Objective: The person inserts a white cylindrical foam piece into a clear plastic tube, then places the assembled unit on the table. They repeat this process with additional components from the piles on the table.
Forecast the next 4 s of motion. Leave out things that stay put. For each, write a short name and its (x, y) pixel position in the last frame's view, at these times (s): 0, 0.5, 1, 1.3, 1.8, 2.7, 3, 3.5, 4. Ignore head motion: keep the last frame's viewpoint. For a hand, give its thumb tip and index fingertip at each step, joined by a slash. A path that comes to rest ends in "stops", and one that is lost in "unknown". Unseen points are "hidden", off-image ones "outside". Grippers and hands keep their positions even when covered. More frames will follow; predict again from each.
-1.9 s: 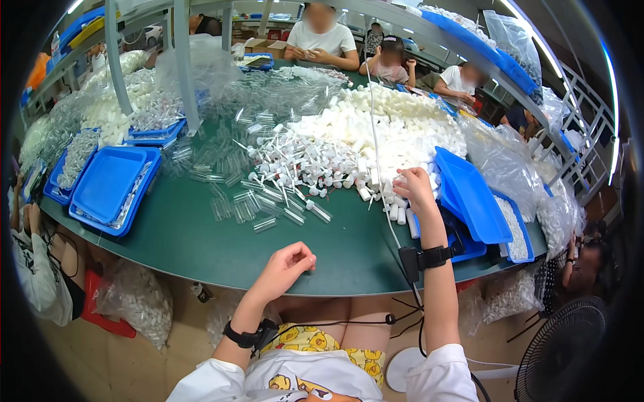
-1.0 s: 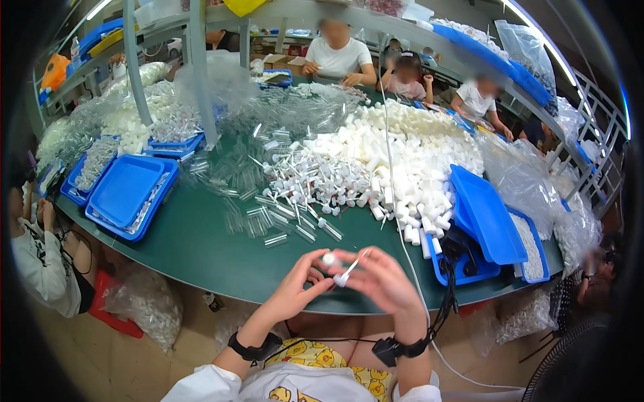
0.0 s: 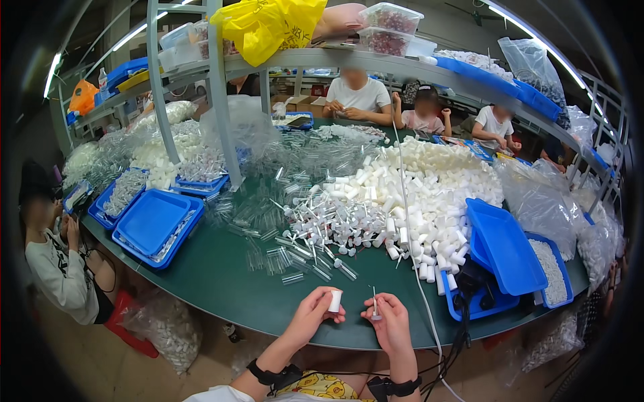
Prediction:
white foam cylinder: (335, 300) (329, 301) (331, 297) (340, 302) (345, 308) (349, 324) (350, 319) stops
white stem with translucent cap: (375, 310) (379, 298) (379, 302) (363, 317) (358, 318) (354, 321) stops
left hand: (330, 295)/(340, 293) (333, 297)/(335, 287) (331, 296)/(335, 280) (339, 305)/(343, 287) (345, 311)/(350, 297) (347, 324)/(358, 313) stops
right hand: (380, 300)/(376, 296) (377, 304)/(376, 284) (379, 303)/(369, 293) (374, 309)/(360, 303) (355, 319)/(350, 303) (352, 323)/(346, 310) (354, 322)/(352, 307) (356, 322)/(352, 310) (360, 321)/(353, 310)

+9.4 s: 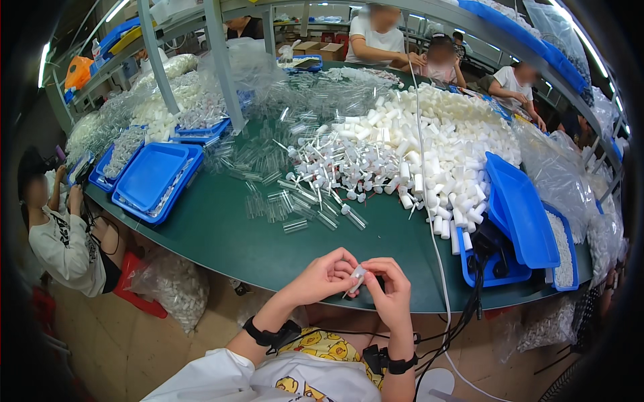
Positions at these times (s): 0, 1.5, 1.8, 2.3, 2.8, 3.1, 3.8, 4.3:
white stem with translucent cap: (358, 275) (362, 269) (363, 269) (369, 272) (373, 276) (372, 275) (371, 274) (377, 271)
left hand: (356, 280)/(357, 268) (359, 275)/(357, 273) (358, 274)/(360, 274) (358, 275)/(363, 269) (360, 281)/(362, 273) (359, 281)/(360, 275) (359, 279)/(360, 272) (310, 242)/(307, 223)

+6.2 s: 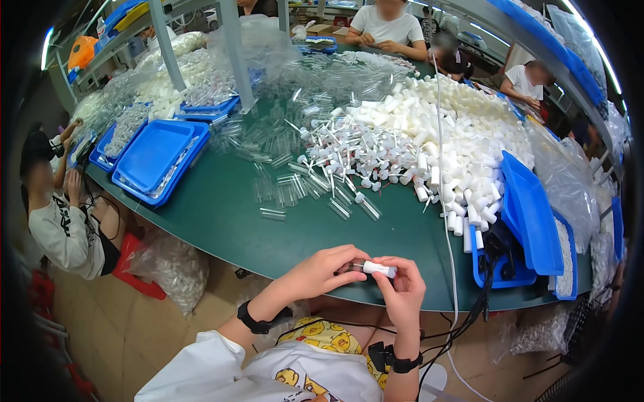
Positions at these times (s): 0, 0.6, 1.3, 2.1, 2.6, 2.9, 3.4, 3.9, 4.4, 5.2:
white foam cylinder: (375, 268) (377, 275) (381, 274) (391, 276) (391, 274) (390, 274) (383, 274) (376, 274) (369, 274) (348, 332)
white stem with translucent cap: (389, 271) (393, 276) hidden hidden hidden hidden hidden hidden (376, 269) (352, 325)
left hand: (364, 277)/(366, 263) (373, 284)/(370, 275) (386, 281)/(384, 268) (400, 281)/(388, 274) (401, 280)/(395, 270) (401, 280)/(397, 267) (391, 268)/(392, 269) (387, 263)/(389, 271) (371, 253)/(378, 276) (349, 325)/(363, 329)
right hand: (374, 274)/(383, 261) (373, 280)/(383, 267) (392, 264)/(385, 264) (401, 262)/(394, 266) unknown

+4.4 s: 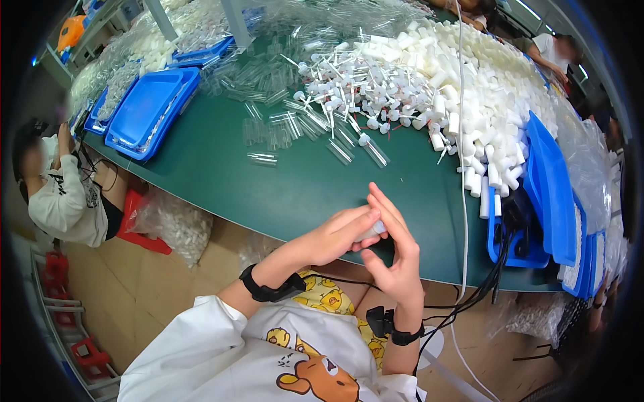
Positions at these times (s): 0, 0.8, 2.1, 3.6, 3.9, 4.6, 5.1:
white foam cylinder: (370, 232) (344, 295) (338, 284) (337, 278) (338, 272) (336, 281) (291, 273)
white stem with translucent cap: (379, 227) (350, 288) (341, 279) (340, 271) (341, 266) (337, 277) hidden
left hand: (375, 208)/(382, 236) (346, 288)/(361, 292) (353, 284)/(344, 292) (345, 279)/(348, 286) (346, 275)/(346, 282) (343, 287)/(341, 294) (289, 280)/(297, 273)
right hand: (366, 251)/(370, 199) (338, 309)/(359, 273) (316, 285)/(329, 274) (324, 295)/(335, 271) (326, 281)/(331, 265) (328, 281)/(326, 275) (343, 296)/(350, 279)

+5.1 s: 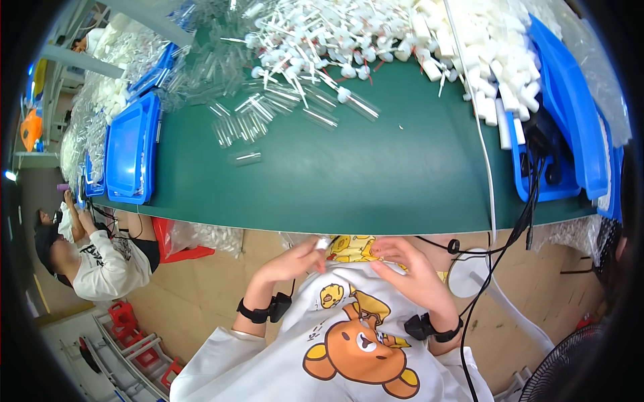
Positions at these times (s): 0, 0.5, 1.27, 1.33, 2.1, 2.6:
white stem with translucent cap: (342, 94) (342, 94) (342, 89) (342, 87) (462, 76) (424, 123)
left hand: (322, 253)/(328, 242) (317, 247)/(308, 239) (355, 265)/(345, 262) (374, 269)/(365, 265) (400, 200)/(398, 204) (392, 192)/(391, 194)
right hand: (372, 265)/(377, 243) (362, 284)/(362, 265) (347, 94)/(352, 88) (351, 92)/(354, 86) (462, 80)/(465, 85) (417, 131)/(429, 129)

